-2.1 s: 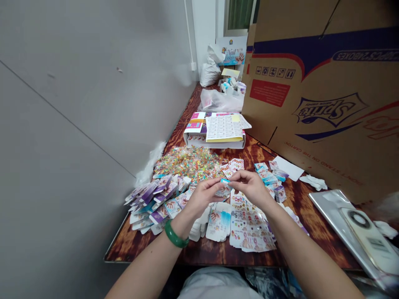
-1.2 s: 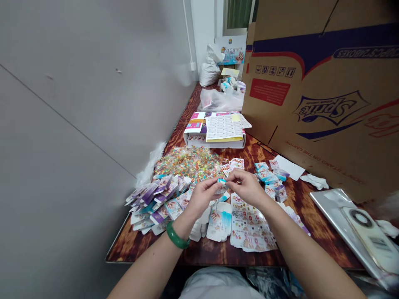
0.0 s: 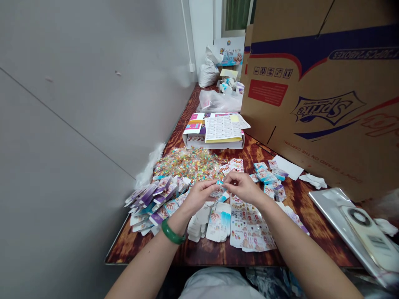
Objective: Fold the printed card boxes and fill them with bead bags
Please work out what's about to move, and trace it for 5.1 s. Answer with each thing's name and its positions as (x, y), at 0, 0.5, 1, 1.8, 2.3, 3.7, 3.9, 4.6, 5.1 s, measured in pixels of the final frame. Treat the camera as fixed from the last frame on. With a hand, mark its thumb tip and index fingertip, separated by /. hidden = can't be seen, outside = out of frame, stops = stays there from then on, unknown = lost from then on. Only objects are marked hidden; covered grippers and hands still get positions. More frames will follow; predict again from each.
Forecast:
right hand: (224, 184)/(227, 188) (224, 184)/(218, 185) (225, 183)/(223, 185) (222, 187)/(219, 187) (223, 183)/(222, 183) (224, 184)/(214, 183) (224, 184)/(217, 184) (225, 184)/(220, 184) (229, 187)/(227, 188)

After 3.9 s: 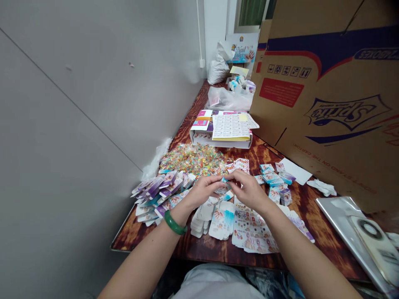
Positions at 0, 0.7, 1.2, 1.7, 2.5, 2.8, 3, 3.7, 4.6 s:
colourful nail sticker sheet: hidden hidden hidden (247, 172) (258, 186) (257, 180) (247, 181) (231, 230) (182, 226)
left hand: (226, 185)/(230, 180) (226, 183)/(229, 175) (230, 187)/(231, 179) (224, 188)/(225, 185) (254, 189)/(252, 191) unknown
right hand: (231, 183)/(224, 182) (232, 183)/(228, 183) (236, 187)/(234, 187) (258, 191)/(264, 189) (261, 190)/(258, 185) (270, 175)/(269, 176) (252, 196)/(253, 177) (235, 229)/(238, 238) (180, 226)/(184, 231)

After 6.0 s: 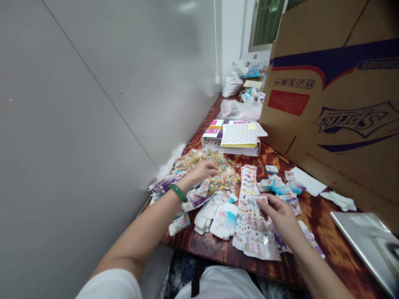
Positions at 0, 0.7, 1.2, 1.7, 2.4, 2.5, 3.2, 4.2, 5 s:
colourful nail sticker sheet: (258, 201) (227, 201) (233, 194) (225, 185) (224, 201) (225, 201) hidden hidden hidden
small blue and white card box: hidden hidden (204, 180) (209, 184) (216, 199) (218, 201) (216, 196) (220, 200) (222, 204)
small clear bead bag: (216, 171) (212, 185) hidden hidden hidden hidden hidden hidden hidden
left hand: (220, 174)/(219, 176) (216, 191)/(214, 187) (207, 186)/(207, 172) (209, 193)/(207, 175) (211, 189)/(214, 191) (212, 190)/(215, 192) (209, 191)/(213, 189) (221, 195)/(223, 196) (221, 193)/(225, 191)
right hand: (256, 200)/(256, 203) (225, 201)/(225, 203) (233, 193)/(233, 195) (229, 182)/(229, 183) (223, 198)/(223, 202) (223, 200)/(224, 204) (222, 197)/(221, 191) (224, 198)/(222, 197) (231, 200)/(227, 195)

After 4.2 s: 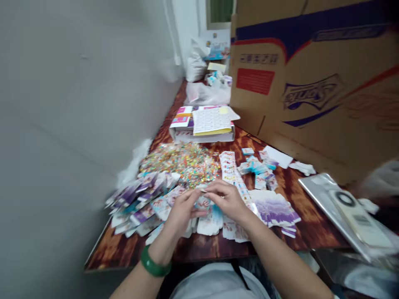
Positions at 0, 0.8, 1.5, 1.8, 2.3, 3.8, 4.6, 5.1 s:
small blue and white card box: (201, 198) (204, 202) (206, 190) (206, 190) (206, 186) (199, 195) (198, 193) (198, 202)
left hand: (202, 191)/(204, 192) (201, 190)/(206, 185) (204, 192)/(201, 187) (205, 196)/(201, 189) (203, 191)/(201, 181) (206, 207)/(208, 199) (196, 198)/(190, 185) (204, 211)/(197, 187)
right hand: (205, 194)/(203, 194) (213, 195)/(209, 190) (212, 187)/(212, 183) (210, 191)/(209, 186) (207, 177)/(208, 174) (202, 199)/(200, 197) (200, 199)/(205, 184) (200, 198)/(203, 199)

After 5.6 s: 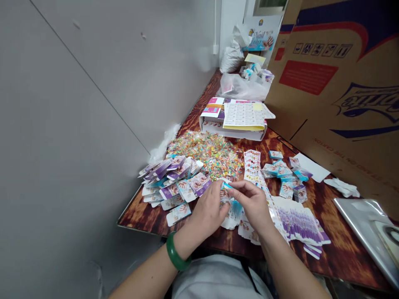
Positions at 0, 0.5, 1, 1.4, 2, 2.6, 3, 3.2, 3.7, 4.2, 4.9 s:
colourful nail sticker sheet: hidden (253, 165) (253, 165) (255, 165) (250, 166) (244, 170) (239, 195) (238, 197) (237, 192) (260, 184) (246, 176)
small clear bead bag: hidden hidden hidden hidden hidden hidden hidden hidden hidden (230, 161) (237, 175)
left hand: (224, 201)/(225, 183) (225, 202)/(226, 183) (203, 184)/(199, 169) (208, 181)/(204, 167) (249, 185)/(241, 163) (238, 181)/(236, 186) (234, 193)/(234, 192) (231, 197)/(231, 199) (237, 192)/(235, 187) (228, 166)/(232, 165) (238, 177)/(234, 179)
right hand: (229, 190)/(228, 187) (229, 194)/(223, 190) (251, 180)/(260, 178) (255, 183)/(264, 169) (262, 178)/(257, 162) (257, 171)/(263, 157) (241, 185)/(241, 192) (242, 179)/(245, 191) (234, 187)/(235, 197) (254, 183)/(253, 185) (240, 178)/(237, 176)

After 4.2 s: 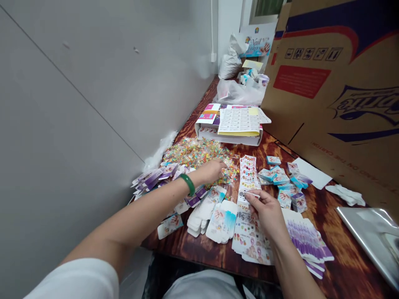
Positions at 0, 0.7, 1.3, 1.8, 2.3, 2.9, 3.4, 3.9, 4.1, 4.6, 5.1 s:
colourful nail sticker sheet: (249, 196) (234, 187) (235, 189) (247, 188) (234, 186) (228, 193) (228, 193) hidden hidden hidden hidden
small blue and white card box: hidden hidden hidden (204, 166) (213, 188) (215, 194) (218, 194) (219, 193) (221, 195) (219, 195) (216, 197)
small clear bead bag: (224, 169) (228, 184) hidden hidden hidden hidden hidden hidden hidden hidden hidden
left hand: (222, 174)/(226, 173) (229, 187)/(226, 188) (203, 187)/(204, 176) (203, 176)/(211, 164) (210, 194)/(209, 181) (212, 197)/(215, 185) (215, 197)/(218, 185) (212, 191)/(218, 185) (218, 197)/(222, 195) (220, 195)/(222, 193) (218, 193)/(221, 191)
right hand: (246, 193)/(246, 194) (232, 188)/(229, 186) (236, 187)/(237, 188) (244, 188)/(246, 186) (235, 185)/(235, 183) (230, 193)/(231, 201) (229, 192)/(231, 200) (225, 194)/(230, 204) (226, 196)/(227, 204) (225, 196)/(222, 187) (220, 191)/(220, 190)

